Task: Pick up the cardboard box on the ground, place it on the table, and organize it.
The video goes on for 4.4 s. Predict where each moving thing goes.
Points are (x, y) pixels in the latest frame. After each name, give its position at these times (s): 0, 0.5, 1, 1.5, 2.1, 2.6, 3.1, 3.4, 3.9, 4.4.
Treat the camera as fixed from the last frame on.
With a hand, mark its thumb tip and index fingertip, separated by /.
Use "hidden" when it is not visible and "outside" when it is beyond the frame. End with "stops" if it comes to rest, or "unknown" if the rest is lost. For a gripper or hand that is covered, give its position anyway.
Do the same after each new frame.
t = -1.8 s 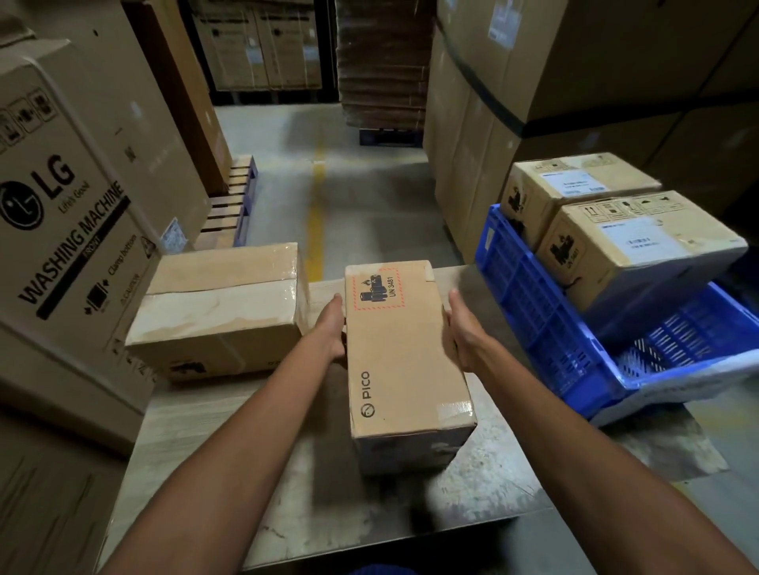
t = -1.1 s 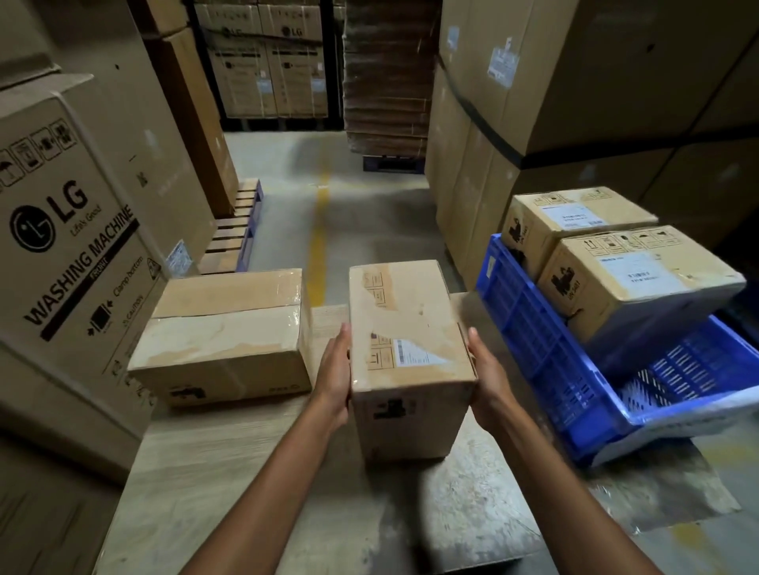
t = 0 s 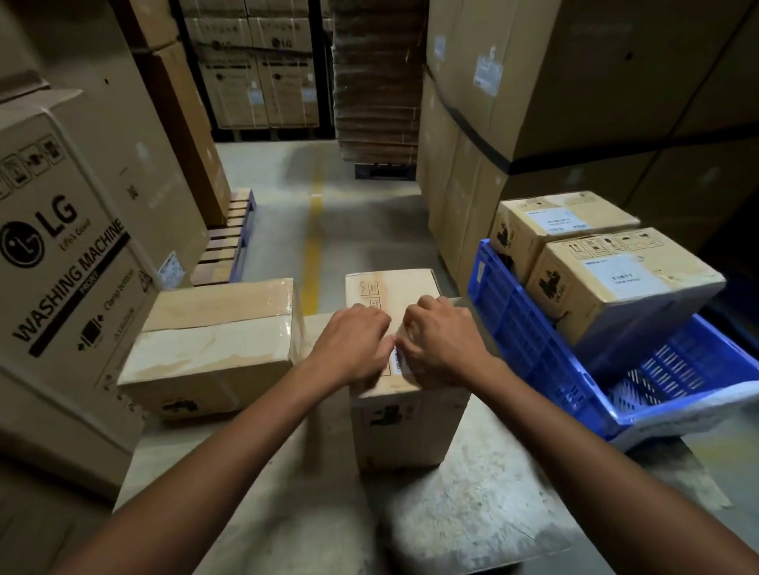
PICO cardboard box with worn pale flaps: (406, 370) (411, 370) (467, 359) (395, 315) (199, 296) (200, 300) (188, 300) stops
left hand: (395, 327)/(385, 322) (375, 302)/(359, 275) (417, 354)/(395, 346) (319, 309)/(294, 295) (92, 284)/(73, 272) (111, 277)/(98, 271) (212, 276)/(202, 249) (471, 330)/(456, 275) outside outside
right hand: (394, 329)/(406, 319) (396, 319)/(406, 303) (482, 331)/(500, 288) (480, 308)/(481, 272) (248, 276)/(266, 234) (230, 267)/(239, 254) (240, 283)/(264, 252) (488, 374)/(519, 323) outside outside

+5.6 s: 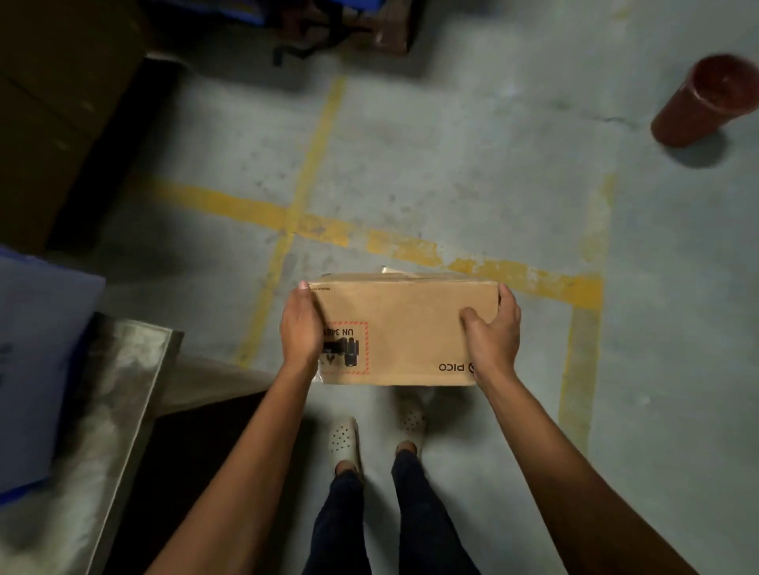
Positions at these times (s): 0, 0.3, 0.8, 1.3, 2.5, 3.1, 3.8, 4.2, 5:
PICO cardboard box with clear tape: (403, 330) (297, 411) outside outside outside outside outside outside outside
left hand: (302, 278)/(322, 297) (88, 404)/(84, 375) unknown
right hand: (463, 309)/(496, 284) (390, 337)/(422, 284) outside outside outside outside outside outside outside

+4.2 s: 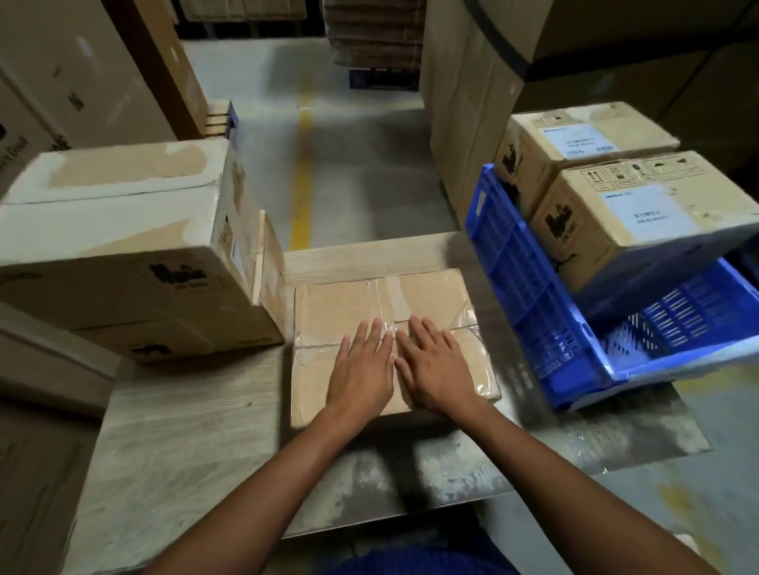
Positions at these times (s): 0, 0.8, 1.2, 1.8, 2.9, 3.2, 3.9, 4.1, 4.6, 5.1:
PICO cardboard box with clear tape: (389, 347) (386, 352) (382, 350) (387, 348) (388, 312) (384, 323) (386, 320) stops
left hand: (391, 354)/(390, 324) (442, 392)/(444, 369) (438, 357)/(442, 332) (423, 316)/(420, 287) (320, 298)/(316, 295) (318, 342)/(310, 328) (343, 302)/(345, 273) (347, 292)/(342, 281) (400, 305)/(400, 279) (407, 323)/(407, 317)
right hand: (397, 354)/(400, 330) (452, 392)/(455, 374) (448, 353)/(449, 332) (430, 314)/(434, 288) (455, 281)/(481, 282) (443, 317)/(459, 303) (353, 309)/(365, 280) (352, 306)/(362, 275) (404, 313)/(403, 288) (427, 315)/(441, 306)

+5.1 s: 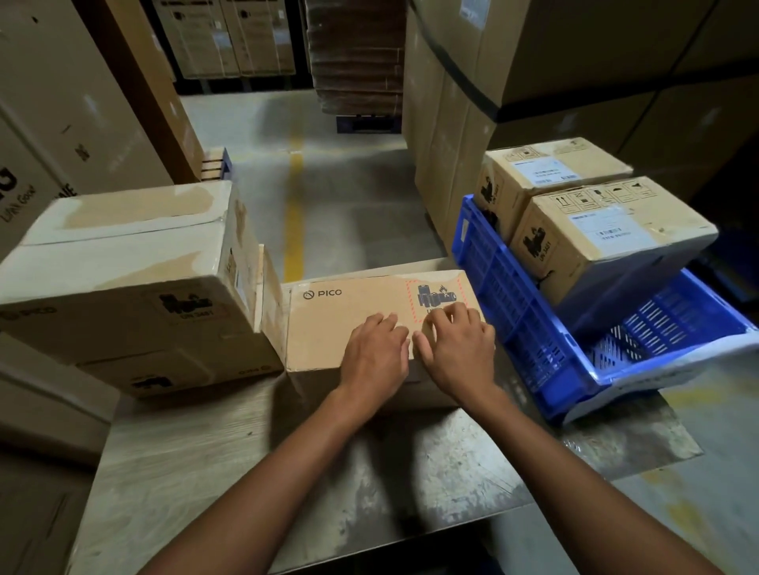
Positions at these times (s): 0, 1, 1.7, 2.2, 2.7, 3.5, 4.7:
PICO cardboard box with clear tape: (385, 337) (387, 343) (383, 361) (386, 355) stops
left hand: (402, 339)/(402, 335) (325, 308)/(295, 284) (322, 392)/(317, 393) (339, 364)/(332, 332) (335, 377)/(340, 359) (389, 374)/(388, 366) (419, 340)/(421, 320)
right hand: (420, 332)/(433, 323) (440, 304)/(485, 270) (442, 376)/(462, 369) (341, 377)/(351, 334) (353, 378)/(363, 376) (398, 372)/(407, 368) (423, 331)/(426, 326)

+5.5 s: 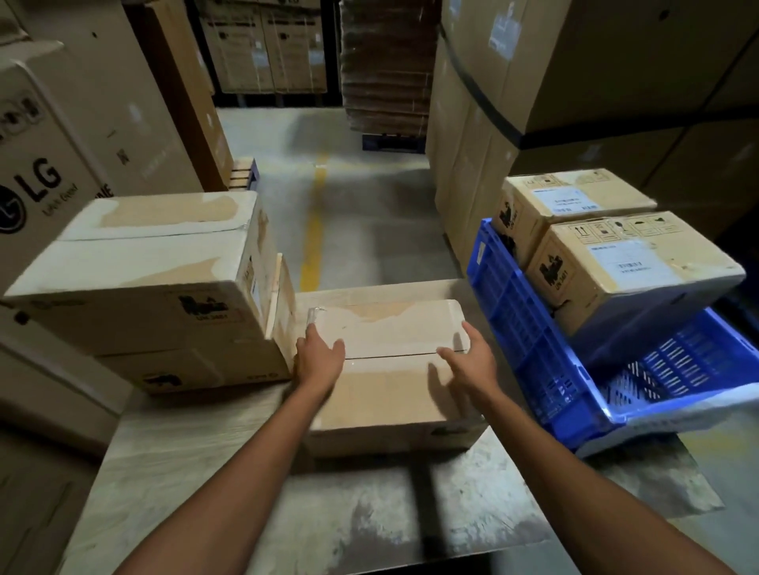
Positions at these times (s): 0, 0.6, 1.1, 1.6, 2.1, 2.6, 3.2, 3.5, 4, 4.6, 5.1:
PICO cardboard box with clear tape: (391, 377) (383, 360) (386, 374) (388, 372) (389, 370) (389, 369) (387, 370) (388, 374) (391, 369) (399, 376) (443, 329)
left hand: (339, 341)/(312, 324) (283, 318)/(284, 336) (308, 387)/(299, 374) (338, 397)/(338, 380) (340, 350)/(335, 320) (384, 349)/(388, 322) (398, 384)/(399, 372) (438, 408)/(444, 387) (430, 350)/(430, 321) (337, 354)/(305, 337) (373, 368)/(341, 368)
right hand: (438, 350)/(465, 322) (480, 319)/(482, 335) (453, 362)/(469, 342) (350, 397)/(349, 378) (346, 363)/(356, 328) (386, 352)/(394, 320) (408, 380)/(408, 366) (451, 392)/(452, 376) (437, 353)/(437, 335) (456, 352)/(469, 338) (456, 263)/(464, 250)

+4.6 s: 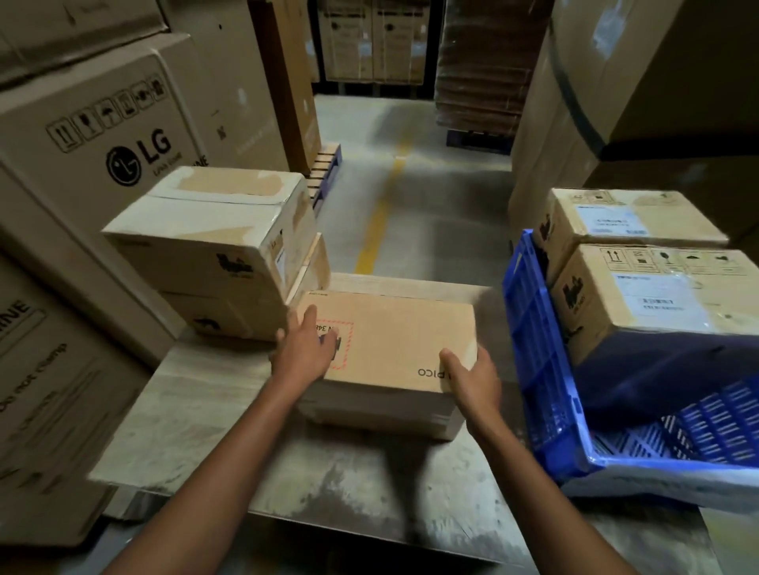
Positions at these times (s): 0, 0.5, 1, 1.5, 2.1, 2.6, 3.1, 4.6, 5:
PICO cardboard box with clear tape: (384, 362) (431, 326) (413, 349) (407, 339) (407, 341) (411, 339) (408, 341) (411, 345) (412, 313)
left hand: (332, 329)/(311, 309) (362, 349)/(338, 343) (375, 287)/(372, 272) (384, 334)/(387, 321) (409, 313)/(407, 283) (411, 283)/(413, 273) (366, 263)/(361, 262) (355, 267)/(399, 294) (351, 267)/(392, 278)
right hand: (440, 351)/(462, 343) (446, 265)/(462, 254) (445, 288)/(448, 274) (424, 348)/(421, 326) (414, 319)/(417, 306) (416, 288)/(418, 281) (446, 272)/(458, 285) (482, 288)/(443, 301) (483, 286)/(445, 306)

